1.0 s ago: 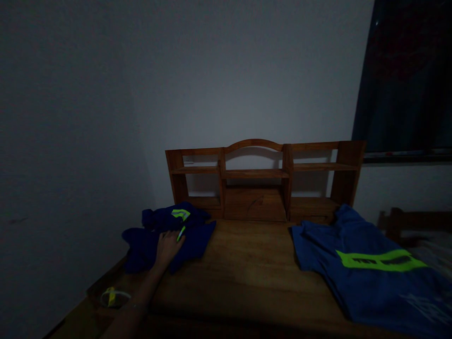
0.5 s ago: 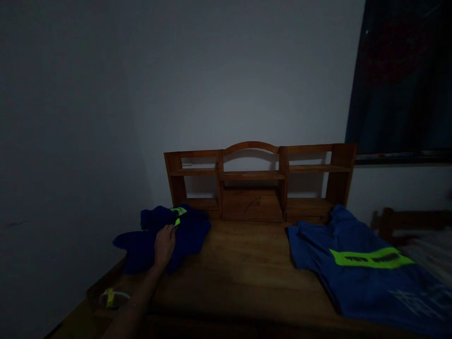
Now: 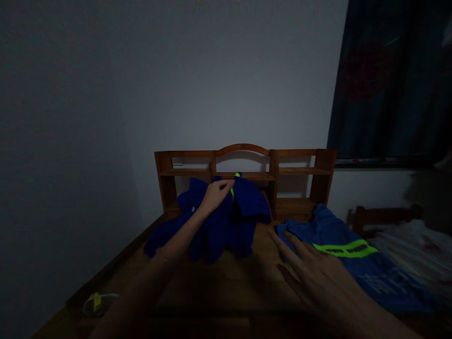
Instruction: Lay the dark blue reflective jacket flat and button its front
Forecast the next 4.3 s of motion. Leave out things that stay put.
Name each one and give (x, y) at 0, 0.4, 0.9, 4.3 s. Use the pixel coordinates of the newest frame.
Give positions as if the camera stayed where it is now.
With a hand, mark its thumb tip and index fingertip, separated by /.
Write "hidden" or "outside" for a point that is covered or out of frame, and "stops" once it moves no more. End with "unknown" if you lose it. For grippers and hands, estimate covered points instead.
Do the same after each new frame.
dark blue reflective jacket: (215, 221) (238, 249) (234, 241) (245, 168)
left hand: (232, 183)/(234, 183) (232, 275)/(234, 241) (237, 247)/(236, 230) (191, 123)/(196, 117)
right hand: (290, 269)/(273, 239) (283, 266)/(272, 253) (281, 247)/(271, 248) (307, 109)/(305, 107)

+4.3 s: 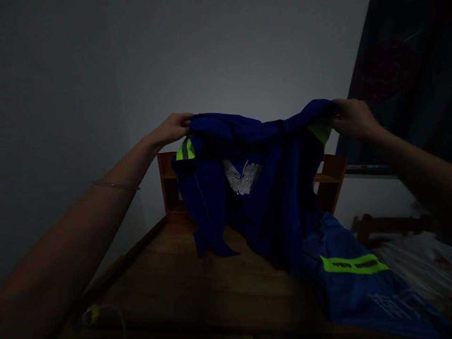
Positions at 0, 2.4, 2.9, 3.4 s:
dark blue reflective jacket: (254, 179) (253, 222) (251, 228) (246, 248)
left hand: (197, 130)/(203, 122) (191, 170)/(210, 168) (208, 167)/(209, 168) (217, 244)/(225, 208)
right hand: (327, 118)/(324, 115) (304, 148)/(300, 152) (300, 157)/(295, 162) (277, 205)/(278, 207)

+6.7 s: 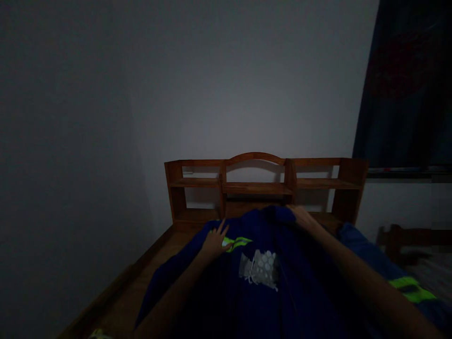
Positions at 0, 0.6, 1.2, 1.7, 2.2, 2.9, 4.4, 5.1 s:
dark blue reflective jacket: (258, 273) (265, 279) (269, 278) (266, 276) (266, 278) (267, 283) (268, 277) (266, 281)
left hand: (230, 242)/(229, 225) (255, 254)/(251, 250) (253, 221)/(254, 224) (255, 249)/(252, 240) (252, 247)/(252, 243) (252, 250)/(250, 244) (248, 198)/(248, 199) (250, 236)/(249, 232)
right hand: (289, 212)/(286, 215) (270, 246)/(278, 248) (277, 239)/(274, 236) (271, 246)/(271, 231) (265, 249)/(264, 238) (273, 259)/(266, 247) (279, 271)/(266, 250) (274, 243)/(270, 245)

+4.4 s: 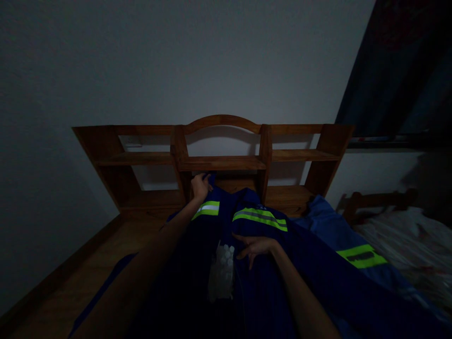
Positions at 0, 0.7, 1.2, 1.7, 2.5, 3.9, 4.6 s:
dark blue reflective jacket: (230, 266) (226, 269) (225, 272) (219, 272) (219, 275) stops
left hand: (211, 176)/(213, 176) (212, 220)/(212, 216) (209, 233)/(209, 229) (212, 228)/(213, 229) (215, 232)/(217, 233) (219, 235)/(221, 231) (220, 237)/(219, 235)
right hand: (241, 260)/(232, 234) (239, 226)/(236, 228) (233, 237)/(226, 233) (222, 233)/(217, 231) (223, 233)/(218, 232) (224, 231)/(225, 231) (224, 239)/(222, 239)

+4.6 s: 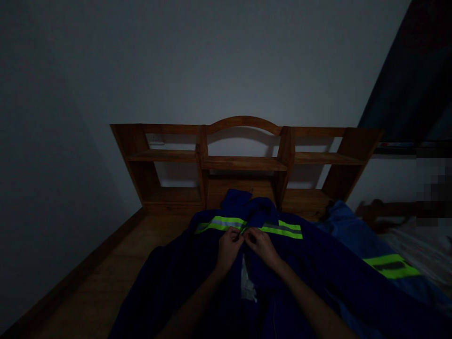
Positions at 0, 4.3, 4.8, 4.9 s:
dark blue reflective jacket: (247, 273) hidden (245, 296) (246, 300)

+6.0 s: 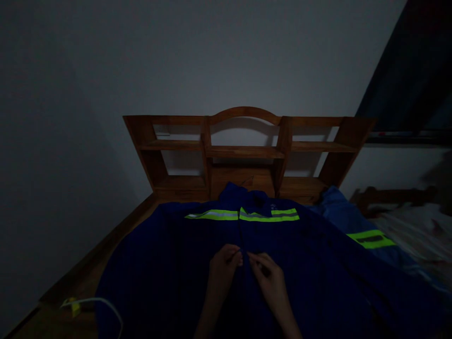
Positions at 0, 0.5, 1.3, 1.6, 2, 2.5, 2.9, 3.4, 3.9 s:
right hand: (253, 260)/(247, 255) (245, 257)/(240, 252) (245, 258)/(245, 258) (245, 259)/(244, 257) (245, 259)/(244, 258) (245, 256)/(244, 258) (247, 254)/(246, 255) (246, 259)/(246, 258) (249, 253)/(247, 258)

